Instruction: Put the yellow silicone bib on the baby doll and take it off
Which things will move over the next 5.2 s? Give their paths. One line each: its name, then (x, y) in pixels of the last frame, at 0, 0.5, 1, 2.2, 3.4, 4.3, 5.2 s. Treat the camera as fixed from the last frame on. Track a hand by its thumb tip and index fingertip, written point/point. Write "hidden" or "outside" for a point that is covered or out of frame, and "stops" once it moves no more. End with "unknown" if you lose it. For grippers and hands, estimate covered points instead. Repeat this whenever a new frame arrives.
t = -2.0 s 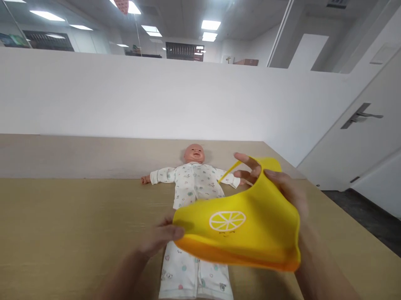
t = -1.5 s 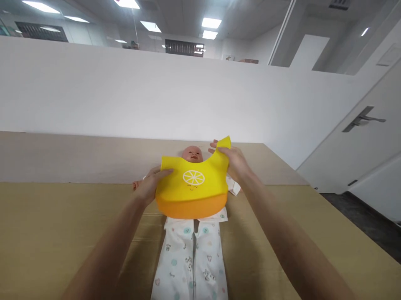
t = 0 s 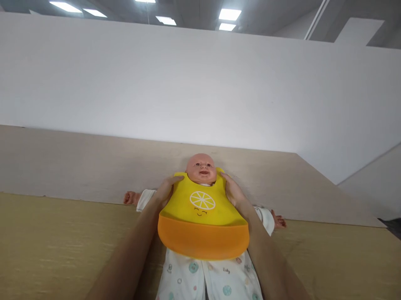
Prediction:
yellow silicone bib: (203, 214) (204, 219) (204, 224) (206, 228) (206, 232) stops
baby doll in white pajamas: (204, 239) (205, 242) (206, 239) (207, 245) (208, 250) hidden (211, 248)
left hand: (185, 179)/(190, 177) (182, 178)/(188, 174) (180, 180)/(189, 174) (187, 183)/(187, 174) (187, 189)/(186, 180) (189, 183)/(187, 171) (184, 178)/(178, 167)
right hand: (218, 175)/(214, 173) (214, 180)/(211, 179) (207, 181)/(204, 178) (209, 179)/(204, 175) (210, 178)/(206, 176) unknown

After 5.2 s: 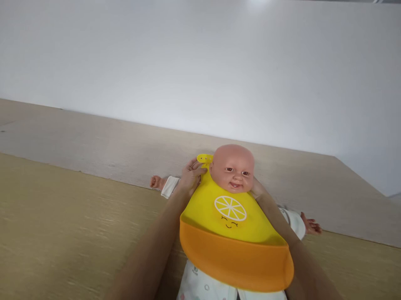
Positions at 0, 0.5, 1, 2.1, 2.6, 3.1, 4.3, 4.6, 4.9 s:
left hand: (209, 171)/(202, 159) (207, 168)/(205, 161) (208, 172)/(203, 158) (207, 166)/(200, 165) (207, 166)/(202, 164) (209, 165)/(201, 163) (211, 165)/(211, 170) stops

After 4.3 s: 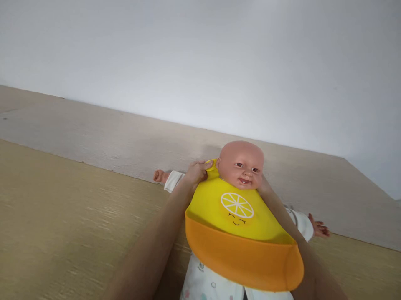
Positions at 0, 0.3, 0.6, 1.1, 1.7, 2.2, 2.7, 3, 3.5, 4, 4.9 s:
yellow silicone bib: (241, 230) (241, 230) (241, 230) (241, 230) (241, 230) (241, 230) (240, 230) (237, 228) (232, 224) (230, 221) (231, 213)
baby doll in white pajamas: (240, 246) (240, 245) (240, 246) (240, 246) (240, 245) (240, 246) (239, 244) (238, 244) (233, 241) stops
left hand: (217, 161)/(216, 165) (215, 161)/(218, 164) (214, 162)/(216, 165) (215, 163)/(220, 164) (218, 168)/(214, 173) (215, 168)/(206, 172) (214, 164)/(211, 165) (215, 168)/(217, 159) (216, 162)/(218, 160) (216, 163)/(217, 162) (210, 166)/(211, 169)

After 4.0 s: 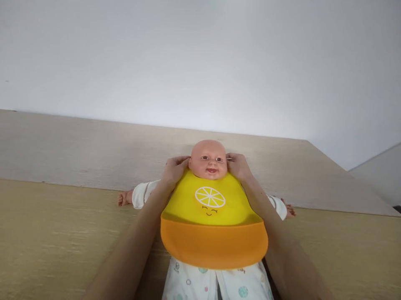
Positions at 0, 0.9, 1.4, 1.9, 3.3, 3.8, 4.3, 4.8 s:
yellow silicone bib: (212, 217) (214, 209) (209, 211) (210, 207) stops
baby doll in white pajamas: (214, 235) (215, 234) (216, 262) stops
left hand: (193, 161)/(195, 160) (188, 165)/(191, 168) (186, 184)/(185, 184) (183, 188)/(182, 181) (152, 213)/(156, 200) (170, 228)/(174, 212) (168, 227)/(169, 206) (150, 295)/(157, 246)
right hand: (225, 164)/(220, 163) (222, 168)/(218, 169) (241, 190)/(235, 185) (247, 197)/(241, 185) (277, 219)/(267, 207) (257, 231)/(253, 211) (256, 240)/(250, 215) outside/(263, 265)

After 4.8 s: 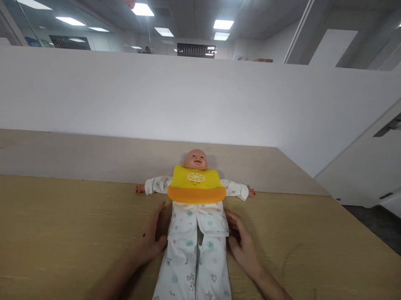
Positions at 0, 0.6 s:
left hand: (159, 237)/(163, 206) (165, 234)/(172, 229)
right hand: (233, 240)/(226, 216) (226, 236)/(223, 217)

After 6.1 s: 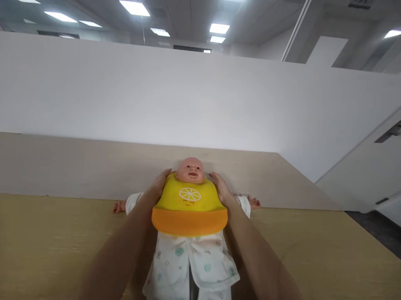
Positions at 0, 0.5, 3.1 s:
yellow silicone bib: (190, 205) (191, 237) hidden
baby doll in white pajamas: (190, 231) (191, 258) outside
left hand: (174, 173)/(180, 175) (176, 188)/(183, 188) outside/(178, 299)

